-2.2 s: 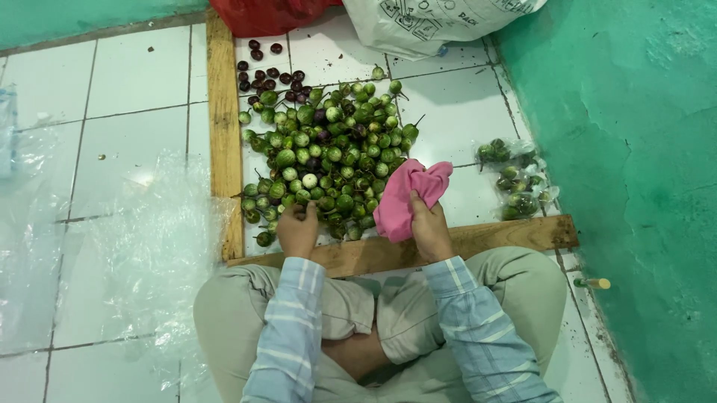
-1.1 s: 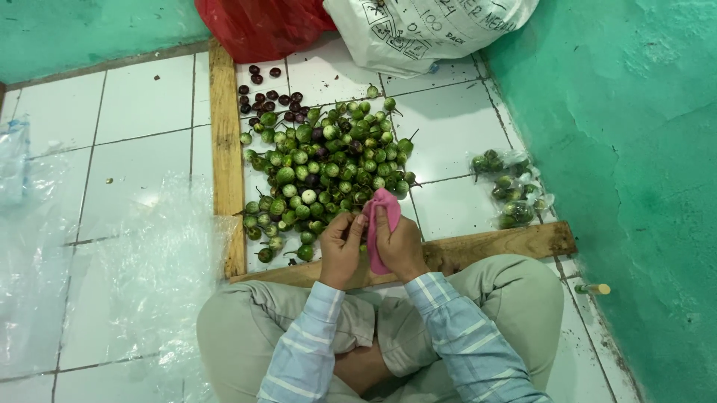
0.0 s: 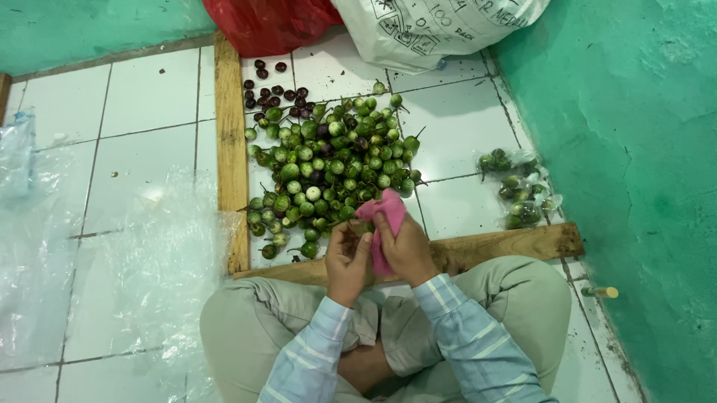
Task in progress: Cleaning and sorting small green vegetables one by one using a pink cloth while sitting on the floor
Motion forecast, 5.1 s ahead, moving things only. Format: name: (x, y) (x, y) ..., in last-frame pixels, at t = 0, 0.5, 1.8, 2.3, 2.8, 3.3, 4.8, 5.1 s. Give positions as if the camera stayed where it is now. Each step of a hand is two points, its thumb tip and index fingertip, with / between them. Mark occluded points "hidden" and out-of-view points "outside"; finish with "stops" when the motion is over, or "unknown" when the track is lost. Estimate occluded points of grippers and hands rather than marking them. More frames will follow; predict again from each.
pink cloth: (387, 224) (390, 223) (375, 234) (383, 229) (397, 225) (385, 226) (386, 227) (428, 212)
small green eggplant: (364, 228) hidden hidden hidden (368, 230) (366, 233) (367, 233) (350, 264)
left hand: (366, 233)/(363, 224) (378, 245)/(376, 233) (356, 229)/(359, 222) (385, 246)/(381, 235) (360, 233)/(360, 225) (360, 233)/(358, 227) (369, 238)/(365, 232) (361, 268)/(347, 263)
right hand: (369, 211)/(373, 213) (380, 227)/(377, 225) (369, 226)/(369, 233) (369, 229)/(374, 222) (399, 212)/(387, 217) (374, 221)/(383, 226) (381, 228)/(383, 226) (426, 195)/(427, 200)

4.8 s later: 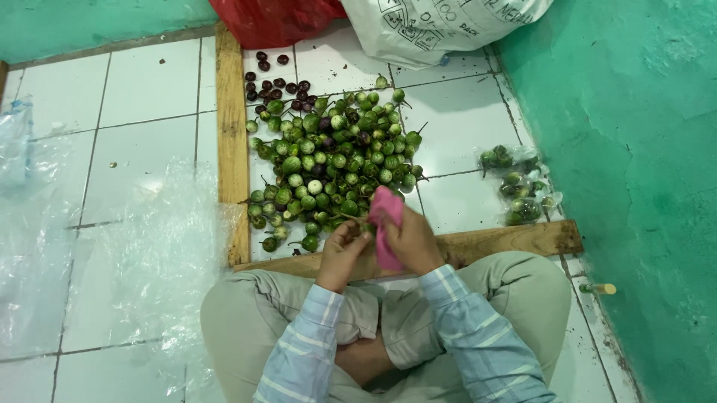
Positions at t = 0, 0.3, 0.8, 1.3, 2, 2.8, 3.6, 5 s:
pink cloth: (387, 222) (428, 207) (442, 197) (455, 192) (454, 191) (382, 220) (364, 222) (372, 224)
small green eggplant: (367, 227) (349, 258) (354, 262) hidden hidden hidden (349, 268) (349, 268)
small pale green eggplant: hidden hidden hidden hidden hidden (366, 221) hidden (348, 233)
left hand: (369, 233)/(365, 227) (360, 262)/(346, 257) (365, 266)/(342, 256) (381, 248)/(378, 233) (413, 215)/(409, 214) (361, 220)/(359, 210) (361, 228)/(357, 212) (356, 231)/(346, 205)
right hand: (382, 222)/(383, 220) (426, 190)/(427, 195) (445, 183)/(447, 190) (452, 179)/(464, 180) (462, 173)/(459, 179) (379, 209)/(377, 210) (360, 217)/(355, 228) (379, 211)/(368, 213)

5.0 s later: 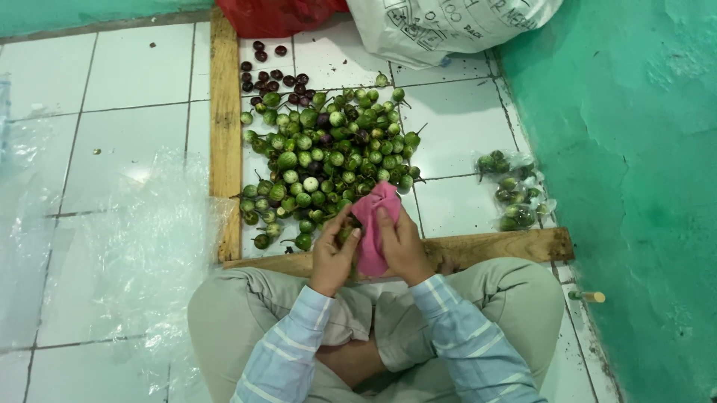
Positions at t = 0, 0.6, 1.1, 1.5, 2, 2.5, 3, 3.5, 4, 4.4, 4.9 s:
pink cloth: (375, 224) (385, 214) (397, 209) (424, 202) (426, 202) (438, 198) (434, 201) stops
small pale green eggplant: (348, 232) (344, 223) (355, 236) (370, 257) (366, 258) stops
left hand: (357, 230)/(347, 204) (349, 223)/(340, 209) (368, 234)/(357, 227) (375, 260)/(364, 246) (367, 260)/(362, 252) (354, 234)/(347, 242) (335, 237)/(337, 238) (350, 246)/(347, 244) (324, 245)/(322, 251) (292, 229)/(290, 232) (317, 205)/(311, 198)
right hand: (383, 211)/(371, 213) (384, 208)/(378, 218) (401, 191)/(387, 194) (438, 184)/(424, 191) (435, 184)/(426, 193) (447, 179)/(436, 186) (442, 183)/(430, 187) (436, 181)/(422, 187) (444, 183)/(432, 189) (436, 175)/(420, 185) (445, 180)/(429, 189)

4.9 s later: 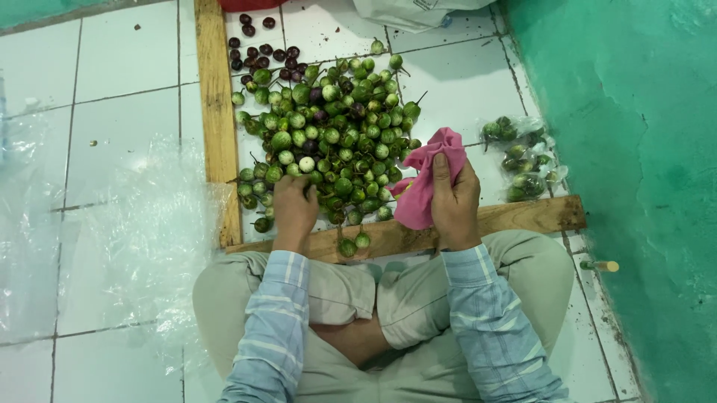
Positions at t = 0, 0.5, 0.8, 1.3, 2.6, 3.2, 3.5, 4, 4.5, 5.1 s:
pink cloth: (426, 177) (418, 175) (408, 177) (409, 173) (373, 213) (371, 215) (382, 207) (379, 206) (363, 205) (401, 192)
small green eggplant: hidden hidden hidden (343, 187) hidden hidden (358, 199) (365, 195) (342, 214) (321, 232)
left hand: (313, 187)/(307, 180) (343, 174)/(335, 172) (333, 181)/(328, 183) (340, 164)/(342, 164) (360, 199)/(362, 204) (361, 196)/(362, 208) (346, 190)/(350, 200) (362, 205)/(361, 189) (358, 230)/(344, 170) (331, 234)/(326, 221)
right hand: (441, 154)/(425, 164) (424, 152)/(409, 163) (417, 155)/(409, 168) (402, 154)/(388, 167) (373, 197)/(375, 214) (366, 197)/(364, 204) (392, 190)/(377, 205) (378, 189)/(370, 193) (360, 211)/(359, 205) (395, 177)/(398, 179)

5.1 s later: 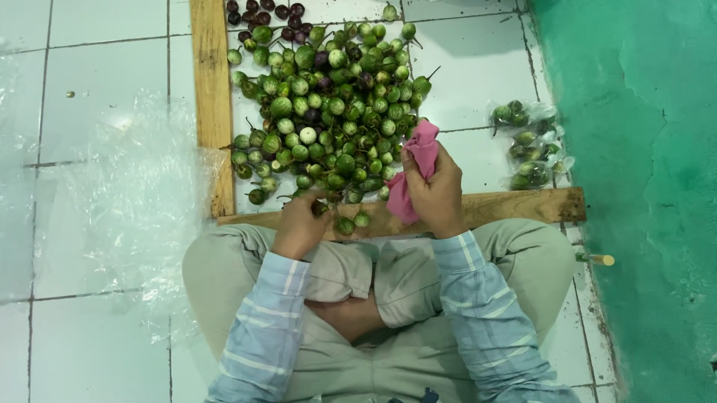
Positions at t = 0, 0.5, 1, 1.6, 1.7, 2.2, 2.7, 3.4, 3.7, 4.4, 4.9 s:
pink cloth: (412, 171) (406, 175) (401, 190) (396, 200) stops
small green eggplant: (320, 207) hidden hidden hidden hidden (330, 227) stops
small clear plastic bag: hidden hidden hidden hidden hidden hidden hidden (222, 176) (296, 194) (342, 190) (307, 181)
left hand: (331, 210)/(326, 196) (333, 226)/(323, 220) (325, 216)/(315, 215) (325, 220)/(311, 221) (324, 219)/(309, 219) (220, 197)/(212, 194) (135, 215)/(133, 220) (216, 200)/(216, 206) (317, 209)/(311, 222) (338, 193)/(335, 173) (283, 179)/(289, 167)
right hand: (408, 154)/(410, 157) (391, 168)/(399, 164) (392, 205)/(403, 186) (360, 235)/(350, 214) (362, 234)/(354, 216) (360, 233)/(353, 216) (362, 221)/(352, 201) (313, 227)/(312, 193) (342, 223)/(324, 209) (363, 181)/(353, 181) (356, 236)/(355, 206)

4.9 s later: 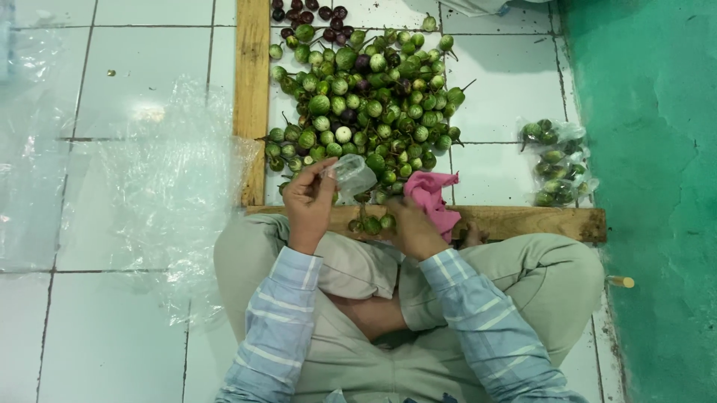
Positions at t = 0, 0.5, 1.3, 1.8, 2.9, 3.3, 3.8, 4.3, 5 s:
small green eggplant: (372, 225) (372, 225) (372, 225) (372, 225) (372, 225) (372, 225) (372, 225) (372, 225) (393, 219)
small pale green eggplant: (388, 222) (397, 203) (400, 193) (389, 195) hidden hidden hidden hidden hidden
small green eggplant: (356, 226) (356, 226) hidden hidden hidden (368, 232) (373, 189) hidden hidden
small clear plastic bag: (352, 178) (357, 188) (376, 197) (373, 202) (361, 195) (355, 192) (367, 193) (362, 191) (361, 194)
left hand: (329, 174)/(336, 162) (339, 176)/(339, 172) (368, 200)/(376, 178) (370, 194)/(377, 192) (342, 184)/(348, 180) (329, 178)/(339, 174) (350, 181)/(357, 176) (338, 178)/(345, 176) (339, 179)/(344, 177)
right hand: (383, 237)/(384, 207) (391, 220)/(392, 200) (407, 193)/(391, 187) (386, 204)/(387, 186) (361, 232)/(353, 227) (357, 249)/(351, 223) (369, 200)/(372, 172) (383, 211)/(384, 202) (394, 233)/(385, 209)

